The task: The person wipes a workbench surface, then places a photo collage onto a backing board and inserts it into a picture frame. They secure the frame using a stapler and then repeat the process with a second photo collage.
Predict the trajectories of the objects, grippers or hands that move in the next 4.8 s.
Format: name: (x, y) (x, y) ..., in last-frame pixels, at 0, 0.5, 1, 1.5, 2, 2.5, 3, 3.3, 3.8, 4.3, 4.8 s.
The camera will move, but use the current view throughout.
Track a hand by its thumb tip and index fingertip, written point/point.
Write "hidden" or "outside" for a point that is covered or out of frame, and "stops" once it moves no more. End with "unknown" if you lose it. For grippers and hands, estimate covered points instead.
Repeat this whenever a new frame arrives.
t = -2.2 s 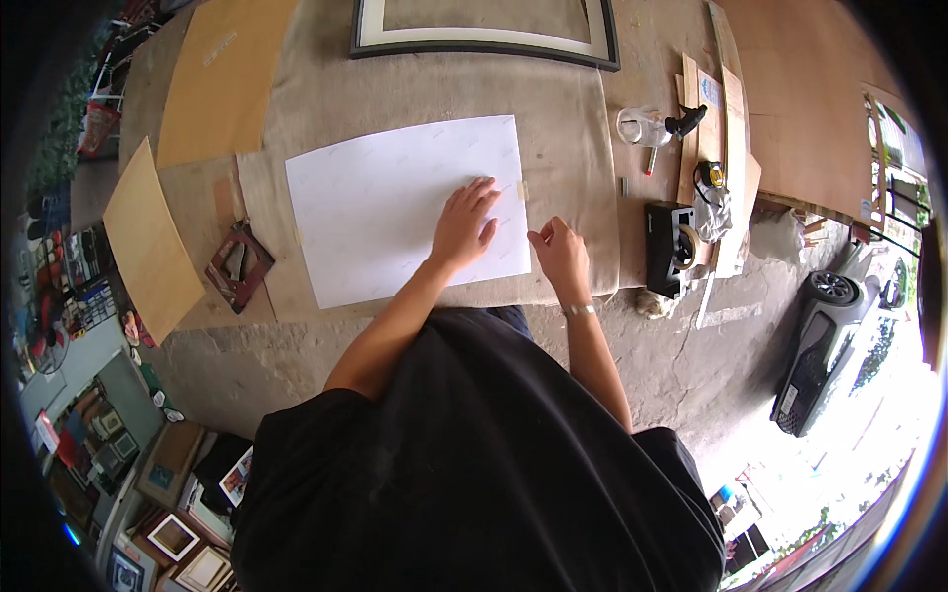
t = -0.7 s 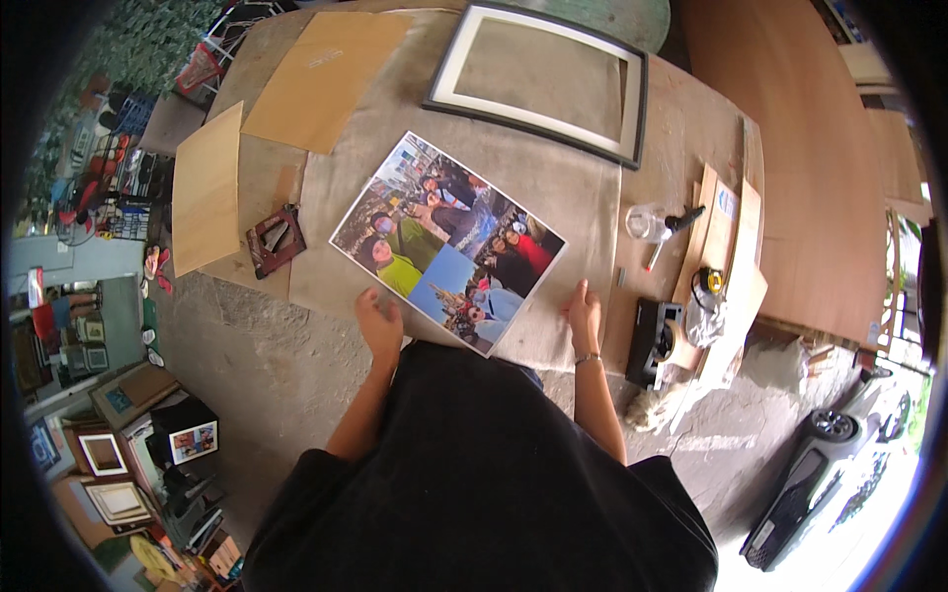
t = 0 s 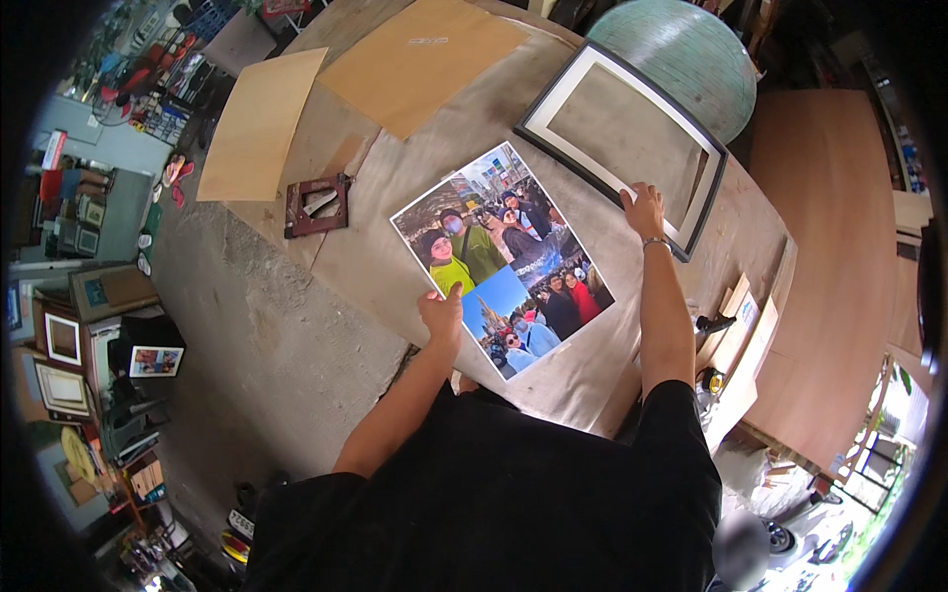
photo collage print: (502, 258) (495, 258) (393, 207) (327, 133) (349, 120) (357, 102) (459, 159) (462, 165) (554, 210) (686, 262) (559, 328)
white mat board: (628, 141) (631, 140) (638, 241) (587, 295) (605, 302) (558, 253) stops
left hand: (455, 285)/(438, 292) (440, 260)/(433, 252) (297, 231)/(279, 217) (225, 175)/(217, 161) (253, 146)/(246, 131) (260, 132)/(251, 117) (357, 148)/(357, 128) (369, 162)/(372, 141) (448, 188)/(464, 187) (527, 210)/(551, 220) (473, 276)/(475, 274)
right hand: (623, 192)/(635, 184) (647, 180)/(662, 177) (623, 318)/(645, 306) (549, 366)/(568, 356) (588, 386)/(618, 374) (553, 344)/(577, 329) (633, 104)/(639, 94) (570, 59)/(580, 62) (586, 104)/(570, 85) (811, 292)/(811, 269) (656, 396)/(657, 395)

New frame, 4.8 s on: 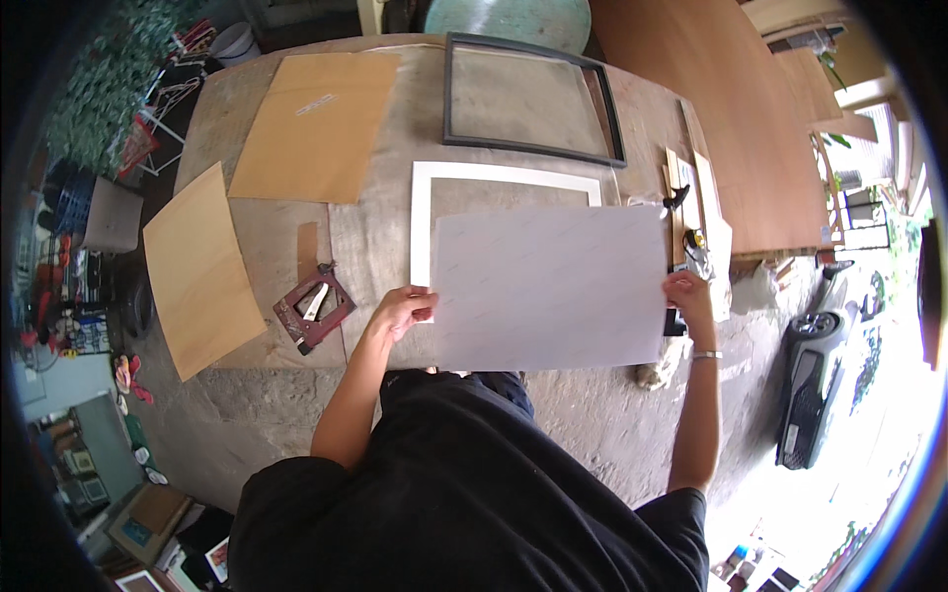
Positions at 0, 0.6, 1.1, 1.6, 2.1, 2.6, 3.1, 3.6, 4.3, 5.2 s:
photo collage print: (548, 287) (488, 262) (482, 273) (491, 271) (474, 266) (480, 255) (478, 253) (485, 256) (474, 256) (487, 258)
left hand: (433, 295)/(433, 292) (368, 270)/(363, 269) (359, 286)/(354, 288) (375, 284)/(359, 281) (345, 281)/(332, 281) (363, 260)/(347, 260) (367, 253)/(350, 254) (375, 253)/(358, 254) (357, 255)/(341, 256) (380, 261)/(363, 262)
right hand: (667, 283)/(668, 282) (587, 271)/(589, 270) (588, 272)/(591, 274) (605, 275)/(608, 279) (579, 265)/(582, 268) (583, 253)/(587, 257) (580, 247)/(583, 250) (587, 250)/(590, 253) (572, 247)/(576, 249) (586, 257)/(590, 260)

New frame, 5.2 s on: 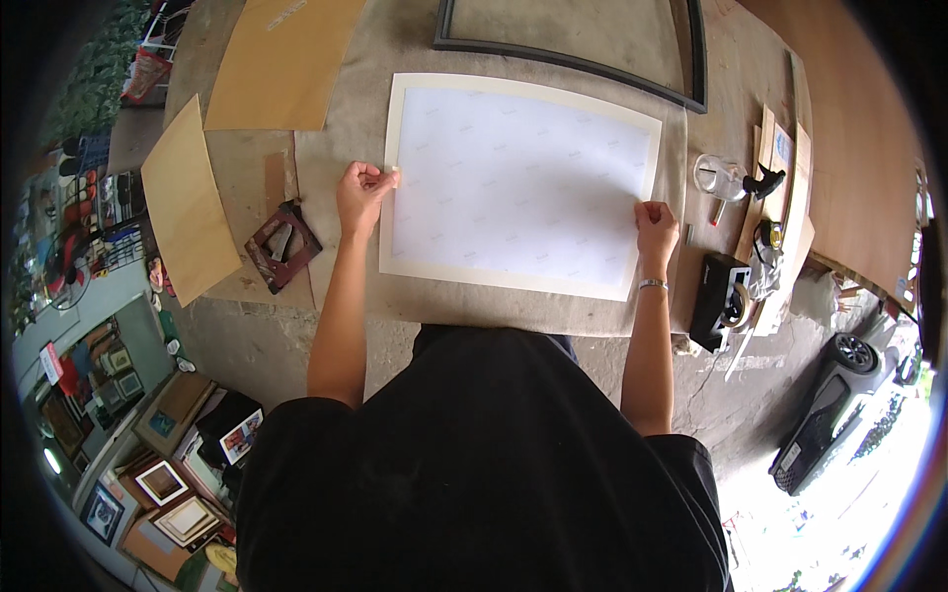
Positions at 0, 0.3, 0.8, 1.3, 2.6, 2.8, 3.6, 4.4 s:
photo collage print: (521, 184) (534, 186) (515, 181) (524, 181) (514, 178) (518, 180) (520, 184) (530, 201)
left hand: (398, 173)/(380, 174) (405, 173)/(387, 172) (383, 172)/(367, 172) (395, 171)/(378, 171) (379, 167)/(362, 168) (390, 170)/(368, 168) (394, 185)/(371, 178) (474, 201)/(468, 155)
right hand: (640, 205)/(643, 209) (645, 209)/(650, 212) (627, 198)/(633, 202) (637, 202)/(642, 206) (625, 193)/(630, 196) (632, 197)/(637, 201) (639, 203)/(644, 207) (623, 196)/(627, 201)

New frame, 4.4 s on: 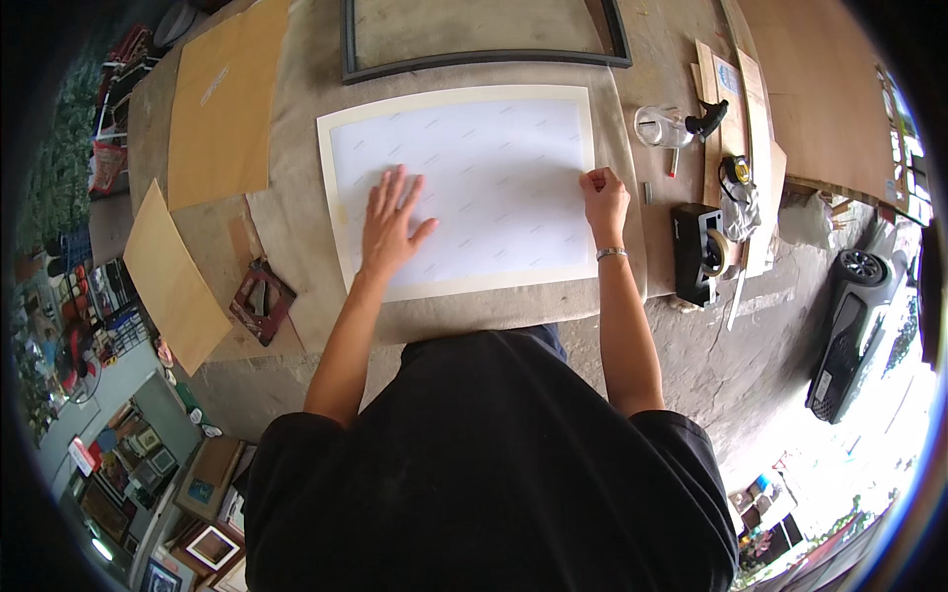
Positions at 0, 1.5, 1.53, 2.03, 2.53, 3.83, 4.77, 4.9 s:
left hand: (436, 220)/(419, 177) (589, 203)/(588, 163) (600, 201)/(600, 161) (622, 174)/(614, 156) (460, 234)/(456, 230) (432, 389)/(438, 387) (253, 405)/(261, 402) (259, 401)/(266, 397)
right hand: (584, 177)/(590, 180) (608, 160)/(618, 161) (619, 160)/(629, 160) (657, 129)/(664, 126) unknown

